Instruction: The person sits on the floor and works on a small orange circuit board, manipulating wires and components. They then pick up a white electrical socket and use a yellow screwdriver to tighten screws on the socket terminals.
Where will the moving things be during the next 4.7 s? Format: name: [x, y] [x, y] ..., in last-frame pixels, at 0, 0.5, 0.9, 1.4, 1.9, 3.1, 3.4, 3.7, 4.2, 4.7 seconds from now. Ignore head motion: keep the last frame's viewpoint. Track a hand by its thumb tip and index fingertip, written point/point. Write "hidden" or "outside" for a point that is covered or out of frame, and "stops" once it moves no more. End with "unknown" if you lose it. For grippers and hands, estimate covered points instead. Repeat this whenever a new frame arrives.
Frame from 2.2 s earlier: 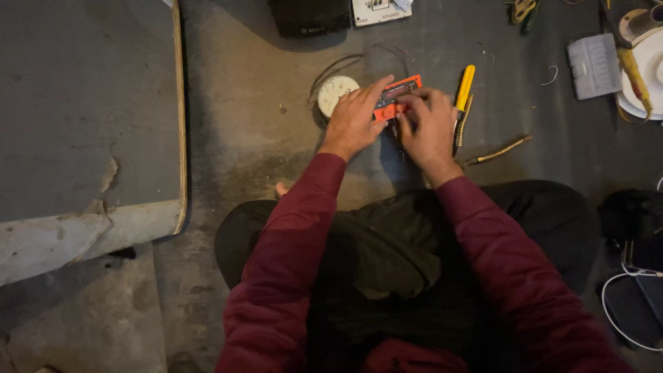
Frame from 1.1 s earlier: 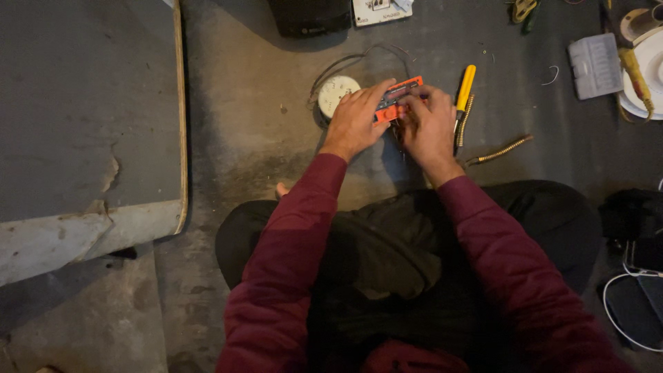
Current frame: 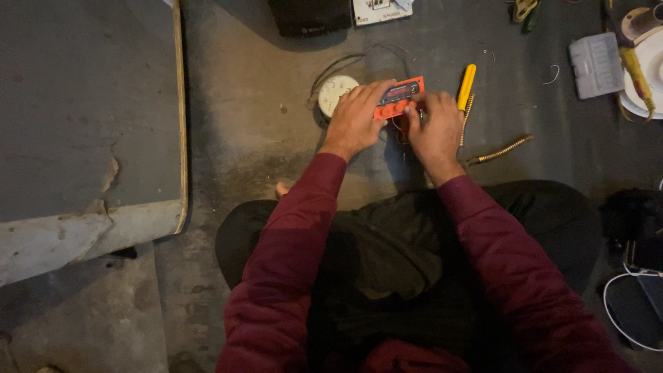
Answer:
right hand: [407, 108]/[417, 101] [407, 110]/[412, 100] [410, 110]/[410, 100] [409, 109]/[413, 97] [405, 112]/[408, 96] [390, 125]/[397, 110] [393, 121]/[397, 114] [394, 124]/[394, 112] [391, 123]/[392, 113] [400, 107]/[403, 91]

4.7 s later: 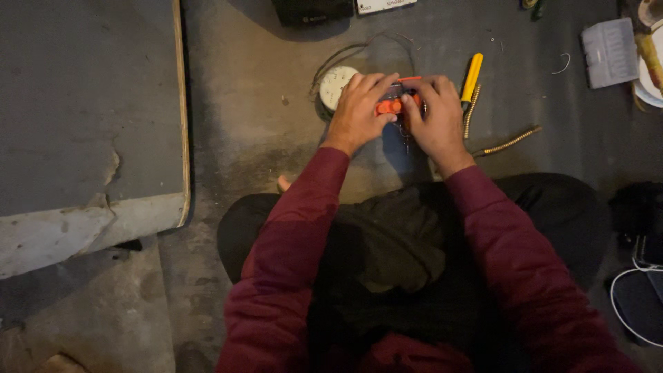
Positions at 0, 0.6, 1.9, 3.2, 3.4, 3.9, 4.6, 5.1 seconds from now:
orange audio circuit board panel: [396, 97] [396, 98] [398, 88] [419, 84] [419, 85] [411, 111] [407, 107] [386, 95]
round black speaker with white magnet: [340, 90] [340, 90] [343, 89] [334, 76] [332, 68] [357, 96] [331, 93] [332, 88]
thin dark speaker wire: [367, 44] [367, 44] [367, 44] [367, 35] [376, 44] [398, 63] [369, 75] [369, 75]
left hand: [394, 122]/[395, 76] [396, 112]/[391, 78] [361, 123]/[357, 71] [310, 62]/[307, 64] [288, 69]/[315, 68] [323, 81]/[345, 81] [333, 84]/[332, 77] [373, 111]/[368, 98]
right hand: [405, 98]/[409, 81] [417, 97]/[420, 72] [431, 85]/[438, 63] [451, 81]/[457, 65] [453, 85]/[453, 69] [442, 83]/[429, 87] [441, 81]/[430, 85] [419, 92]/[426, 78]

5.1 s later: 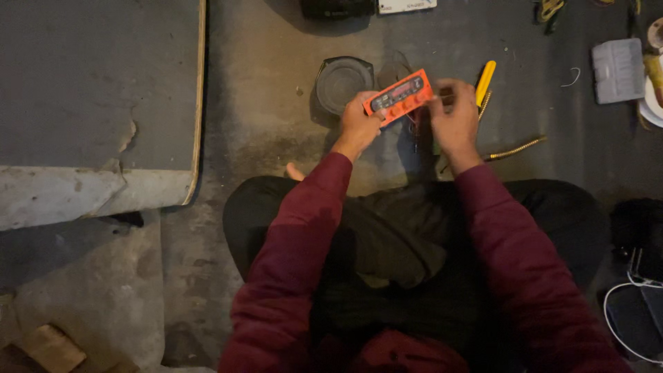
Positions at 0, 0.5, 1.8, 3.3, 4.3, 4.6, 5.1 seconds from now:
orange audio circuit board panel: [399, 98] [399, 101] [399, 100] [398, 97] [344, 77] [344, 76] [344, 82]
thin dark speaker wire: [400, 64] [400, 64] [400, 64] [400, 64] [400, 64] [400, 64] [421, 85]
left hand: [384, 112]/[380, 100] [383, 114]/[377, 99] [384, 111]/[380, 96] [382, 108]/[378, 94] [348, 106]/[316, 91] [366, 102]/[358, 67] [402, 103]/[408, 96]
right hand: [433, 97]/[441, 84] [417, 110]/[425, 100] [418, 108]/[423, 98] [419, 106]/[428, 94] [421, 118]/[422, 106] [419, 113]/[420, 103] [422, 104]/[425, 93]

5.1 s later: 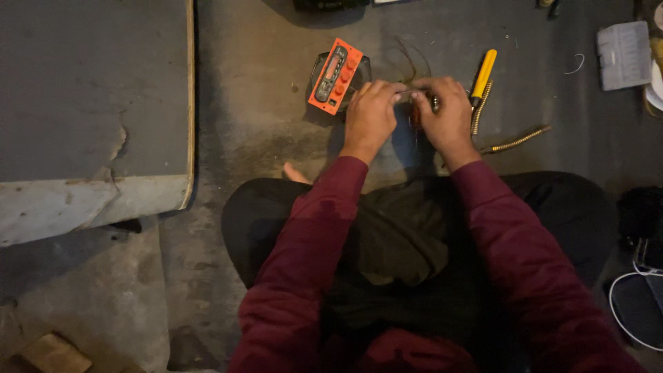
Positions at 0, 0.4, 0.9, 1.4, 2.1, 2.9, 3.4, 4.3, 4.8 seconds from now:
orange audio circuit board panel: [336, 77] [336, 77] [336, 77] [336, 77] [336, 77] [336, 77] [348, 86] [359, 96] [366, 94]
small white electrical socket: hidden hidden hidden hidden [396, 39] [372, 92] [398, 120] [396, 121] [393, 130]
thin dark speaker wire: [409, 81] [410, 78] [411, 75] [414, 69] hidden hidden [422, 93] stops
left hand: [396, 96]/[401, 88] [396, 99]/[402, 89] [397, 106]/[403, 88] [405, 93]/[403, 61] [397, 123]/[389, 91] [377, 106]/[364, 88] [345, 118]/[343, 93] [359, 113]/[350, 99] [360, 106]/[354, 90]
right hand: [416, 96]/[419, 85] [414, 102]/[415, 89] [417, 100]/[426, 95] [421, 86]/[426, 79] [387, 72]/[406, 34] [378, 109]/[376, 88] [404, 120]/[396, 119] [408, 120]/[392, 105] [402, 120]/[389, 119]

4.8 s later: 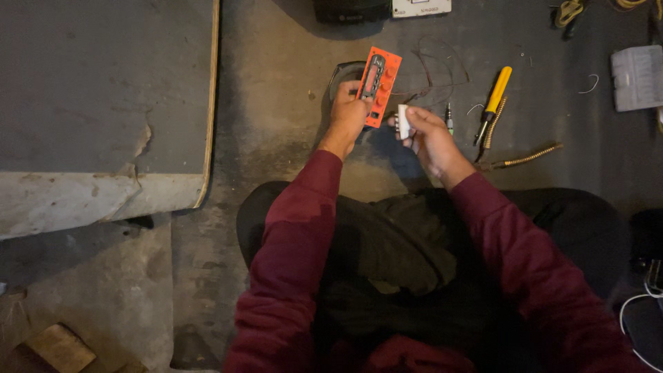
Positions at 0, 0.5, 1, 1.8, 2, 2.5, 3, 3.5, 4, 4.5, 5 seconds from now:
orange audio circuit board panel: [377, 87] [395, 104] [390, 110] [377, 102] [378, 102] [379, 94] [389, 89] [385, 94] [398, 88] [404, 105] [396, 121]
small white electrical socket: [402, 121] [424, 114] [424, 111] [412, 121] [412, 121] [417, 118] [434, 112] [420, 115] [435, 108] [444, 101] [440, 106]
left hand: [371, 99]/[365, 84] [378, 104]/[385, 97] [397, 104]/[394, 102] [385, 95]/[385, 96] [387, 92]/[383, 90] [390, 91]/[381, 82] [387, 101]/[384, 83] [380, 89]/[387, 84] [385, 94]/[374, 70] [403, 105]/[408, 89] [403, 109]/[403, 103]
right hand: [411, 111]/[398, 111] [417, 102]/[410, 104] [406, 112]/[402, 105] [393, 124]/[390, 119] [393, 126]/[392, 126] [399, 121]/[396, 120] [415, 110]/[411, 107] [397, 125]/[402, 102] [412, 107]/[417, 93] [424, 99]/[419, 100] [419, 105]/[416, 108]

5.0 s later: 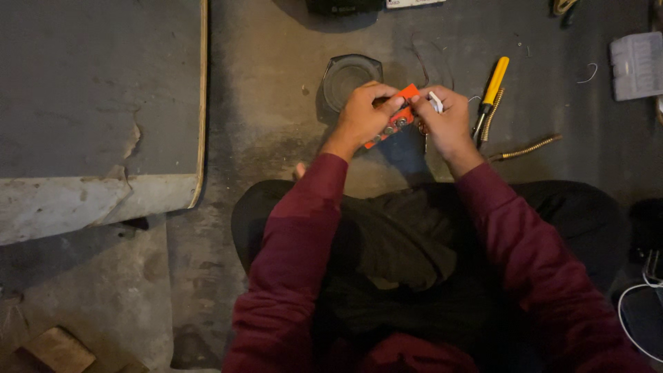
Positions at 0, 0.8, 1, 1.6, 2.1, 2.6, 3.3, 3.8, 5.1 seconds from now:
orange audio circuit board panel: [392, 115] [387, 120] [397, 110] [372, 84] [376, 86] [383, 85] [395, 89] [395, 89] [399, 97]
small white electrical socket: [435, 103] [431, 106] [443, 96] [479, 116] stops
left hand: [399, 103]/[399, 97] [395, 101]/[393, 98] [395, 104]/[395, 104] [376, 89]/[365, 69] [377, 95]/[366, 69] [379, 102]/[374, 67] [381, 108]/[385, 76] [382, 106]/[384, 74] [385, 111]/[400, 85]
right hand: [415, 98]/[412, 101] [411, 102]/[408, 105] [424, 90]/[418, 95] [427, 118]/[455, 110] [416, 114]/[428, 112] [434, 87]/[437, 76] [414, 95]/[419, 83] [415, 96]/[419, 86] [416, 101]/[421, 88]

